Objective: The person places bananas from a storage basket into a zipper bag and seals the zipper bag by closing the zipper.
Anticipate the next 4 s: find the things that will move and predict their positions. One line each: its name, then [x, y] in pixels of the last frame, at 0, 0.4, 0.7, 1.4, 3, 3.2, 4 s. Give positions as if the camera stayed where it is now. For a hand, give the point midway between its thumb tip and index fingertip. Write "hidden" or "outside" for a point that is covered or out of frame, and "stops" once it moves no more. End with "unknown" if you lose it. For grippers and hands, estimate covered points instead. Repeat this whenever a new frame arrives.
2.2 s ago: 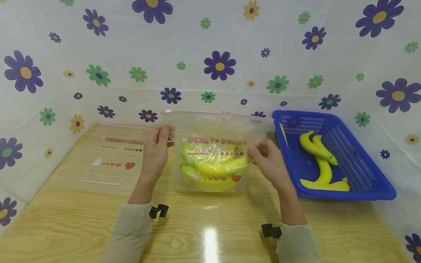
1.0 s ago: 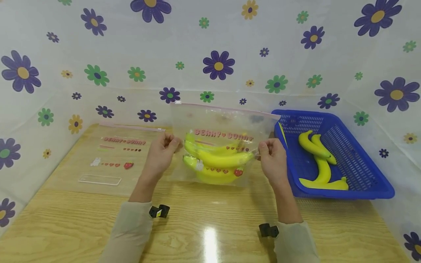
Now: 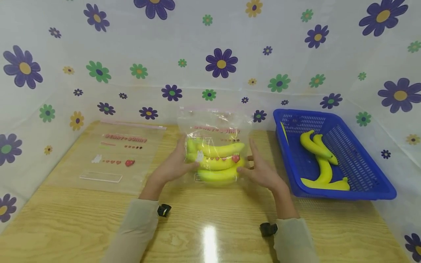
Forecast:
left hand: [186, 147] [194, 156] [197, 156] [196, 156] [135, 153] [117, 158] [106, 167]
right hand: [235, 151] [228, 162] [229, 163] [231, 162] [203, 158] [165, 170] [128, 189]

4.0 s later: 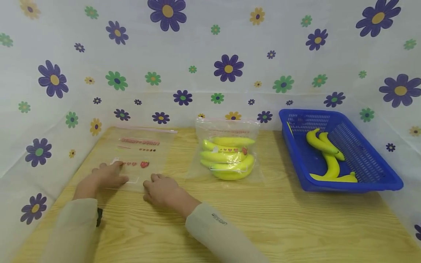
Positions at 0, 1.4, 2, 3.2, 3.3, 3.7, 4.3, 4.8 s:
clear zipper bag with pink print: [134, 157] [137, 163] [143, 159] [142, 157] [142, 157] [142, 158] [141, 158] [137, 160]
left hand: [123, 168] [128, 181] [126, 173] [128, 168] [128, 168] [127, 166] [134, 162] [165, 174]
right hand: [144, 188] [155, 179] [150, 183] [143, 195] [143, 196] [141, 200] [160, 185] [190, 165]

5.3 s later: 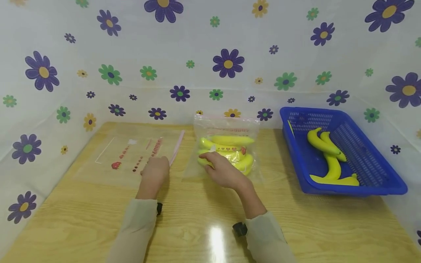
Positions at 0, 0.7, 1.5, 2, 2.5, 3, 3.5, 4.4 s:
clear zipper bag with pink print: [133, 156] [146, 158] [162, 162] [176, 157] [183, 147] [181, 147] [192, 147] [205, 155]
left hand: [160, 164] [172, 160] [180, 155] [182, 147] [188, 146] [170, 138] [169, 133] [190, 128]
right hand: [196, 160] [186, 156] [192, 162] [210, 153] [216, 150] [216, 149] [225, 147] [236, 142]

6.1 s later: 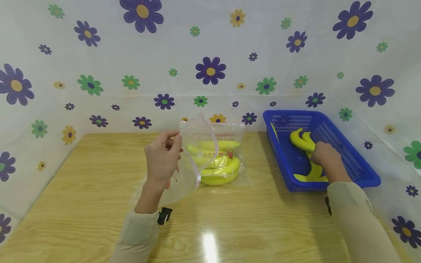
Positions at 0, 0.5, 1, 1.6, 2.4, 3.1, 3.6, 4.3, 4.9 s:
yellow banana: [315, 169] [312, 165] [313, 162] [320, 152] [325, 144] [318, 140] [305, 129] [230, 145] [223, 151]

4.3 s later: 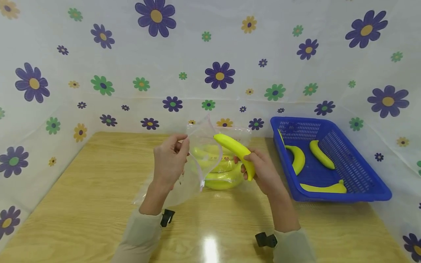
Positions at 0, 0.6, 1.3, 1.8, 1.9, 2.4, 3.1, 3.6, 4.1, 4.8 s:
yellow banana: [238, 150] [229, 155] [223, 157] [223, 156] [222, 156] [197, 158] hidden hidden hidden hidden
right hand: [235, 151] [223, 156] [220, 153] [221, 152] [220, 152] [218, 155] [217, 156] [217, 156] [224, 153] [281, 137]

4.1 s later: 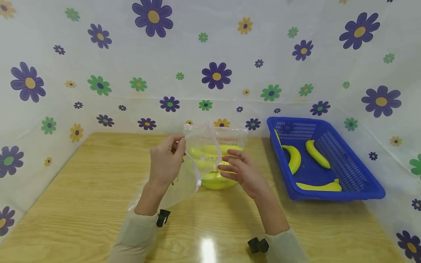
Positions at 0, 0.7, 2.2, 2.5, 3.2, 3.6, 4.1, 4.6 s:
yellow banana: [295, 156] [295, 156] [297, 156] [298, 154] [300, 149] [304, 139] [289, 134] [261, 140]
right hand: [221, 153] [277, 137] [279, 167] unknown

